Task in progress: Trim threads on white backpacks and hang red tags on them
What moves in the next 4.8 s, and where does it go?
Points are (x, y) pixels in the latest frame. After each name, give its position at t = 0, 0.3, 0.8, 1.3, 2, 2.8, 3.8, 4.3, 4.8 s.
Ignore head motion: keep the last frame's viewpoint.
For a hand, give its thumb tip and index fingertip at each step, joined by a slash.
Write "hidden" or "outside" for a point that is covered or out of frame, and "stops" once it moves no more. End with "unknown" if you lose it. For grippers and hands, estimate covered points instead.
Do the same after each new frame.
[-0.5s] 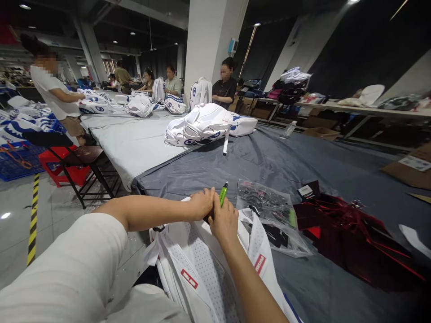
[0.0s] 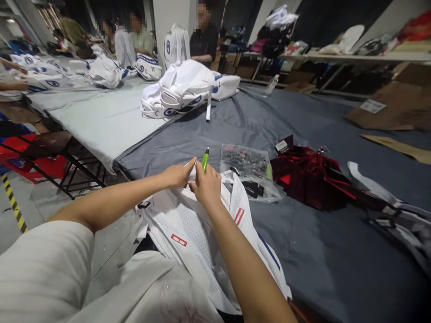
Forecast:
green pen-shaped thread trimmer: (205, 161) (205, 161) (207, 162) (208, 162) (194, 158) (197, 159) (215, 167) (209, 190) (204, 194)
white shark-print backpack: (205, 229) (205, 229) (206, 229) (207, 221) (206, 219) (205, 218) (203, 220) (200, 216) (198, 216)
left hand: (185, 184)/(195, 160) (185, 179)/(197, 159) (185, 180)/(193, 157) (185, 175)/(184, 165) (184, 175)/(188, 167) (190, 180)/(193, 157) (192, 182)/(198, 156) stops
right hand: (193, 183)/(197, 163) (193, 182)/(198, 162) (194, 181)/(198, 163) (196, 181)/(199, 163) (188, 177)/(189, 163) (194, 181)/(192, 160) (207, 182)/(207, 165) (204, 189)/(201, 185) (202, 194)/(194, 188)

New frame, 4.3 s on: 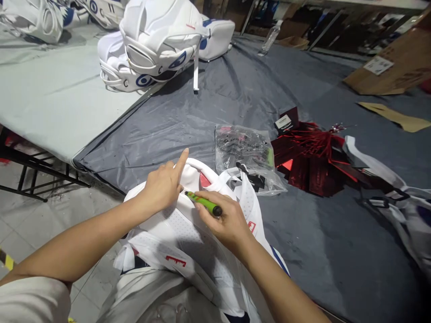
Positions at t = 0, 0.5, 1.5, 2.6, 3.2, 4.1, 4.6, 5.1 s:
green pen-shaped thread trimmer: (205, 204) (198, 208) (199, 209) (223, 218) (277, 191) (213, 196) (183, 199) (168, 184)
white shark-print backpack: (195, 235) (193, 235) (194, 233) (184, 238) (198, 233) (184, 245) (178, 240) (189, 240)
left hand: (178, 186)/(186, 151) (178, 185)/(185, 152) (178, 184)/(184, 153) (178, 182)/(181, 152) (178, 180)/(180, 152) (172, 188)/(172, 156) (169, 204)/(174, 163) (165, 196)/(165, 156)
right hand: (199, 203)/(193, 195) (196, 209)/(184, 200) (192, 205)/(188, 197) (214, 209)/(206, 205) (250, 184)/(247, 182) (205, 199)/(194, 192) (188, 202)/(184, 203) (165, 188)/(162, 180)

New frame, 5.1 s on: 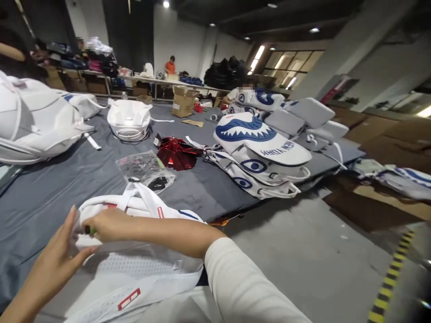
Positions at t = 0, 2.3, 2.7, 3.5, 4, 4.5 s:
green pen-shaped thread trimmer: (90, 230) hidden hidden (179, 185) (150, 212) (178, 211)
white shark-print backpack: (135, 256) (236, 118) stops
white shark-print backpack: (129, 119) (129, 119) (136, 120) (112, 213) (117, 224) (137, 234)
clear plastic bag of black tags: (145, 170) (145, 170) (154, 172) (173, 171) (177, 165) (177, 165)
left hand: (93, 241)/(73, 209) (138, 149)/(139, 145) (138, 144)/(134, 141) unknown

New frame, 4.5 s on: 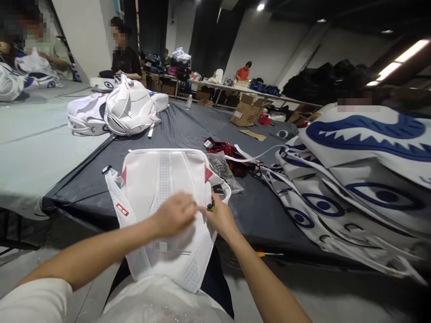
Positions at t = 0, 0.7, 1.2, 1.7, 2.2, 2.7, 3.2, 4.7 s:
green pen-shaped thread trimmer: (211, 206) (216, 219) (212, 213) (218, 217) (244, 208) (233, 211) (229, 207) (227, 203)
white shark-print backpack: (168, 211) (162, 202) (163, 201) (171, 206) (169, 196) (168, 193) (168, 192) (172, 194)
right hand: (202, 207)/(206, 200) (213, 214)/(216, 209) (213, 213)/(215, 207) (213, 212)/(215, 208) (236, 198)/(234, 191) (216, 200)/(216, 199) (214, 198)/(213, 203) (212, 195)/(212, 203)

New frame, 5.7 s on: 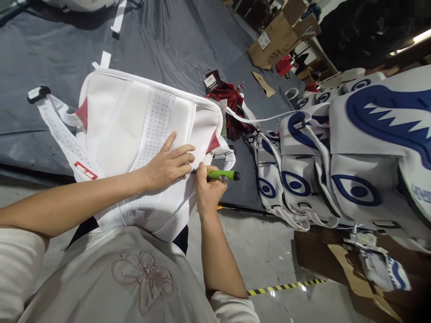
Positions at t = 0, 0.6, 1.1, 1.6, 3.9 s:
green pen-shaped thread trimmer: (219, 174) (215, 177) (204, 171) (234, 246) hidden
white shark-print backpack: (147, 148) (143, 160) (154, 149) (143, 219) (156, 189)
left hand: (187, 171)/(185, 172) (187, 171)/(186, 171) (181, 162)/(183, 165) (196, 190)/(174, 178) (176, 149)/(192, 129)
right hand: (203, 165)/(197, 173) (203, 165)/(198, 172) (191, 162)/(188, 171) (226, 222)/(236, 203) unknown

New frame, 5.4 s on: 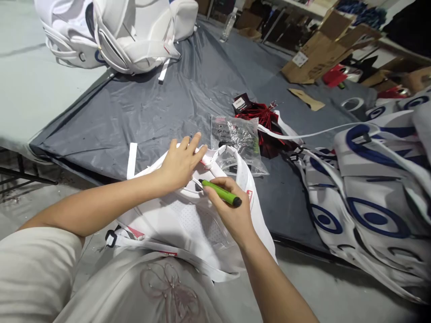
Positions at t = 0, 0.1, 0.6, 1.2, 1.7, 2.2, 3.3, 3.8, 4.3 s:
green pen-shaped thread trimmer: (221, 193) (214, 194) (203, 193) (203, 196) (201, 196) (202, 195) (203, 188) (192, 210) (194, 207)
white shark-print backpack: (195, 215) (195, 216) (191, 214) (191, 214) (191, 214) (192, 214) (187, 189) (182, 203) (182, 201)
left hand: (192, 171)/(206, 147) (191, 170)/(206, 147) (192, 167)/(204, 147) (190, 168)/(204, 147) (190, 166)/(203, 147) (190, 165)/(204, 148) (193, 171)/(204, 145) (173, 181)/(199, 148) (164, 183)/(182, 136)
right hand: (207, 188)/(210, 186) (200, 193)/(202, 186) (200, 194)/(195, 184) (198, 194)/(193, 184) (197, 193)/(194, 184) (198, 192)/(195, 185) (197, 187)/(195, 183) (183, 206)/(181, 199) (184, 209)/(182, 198)

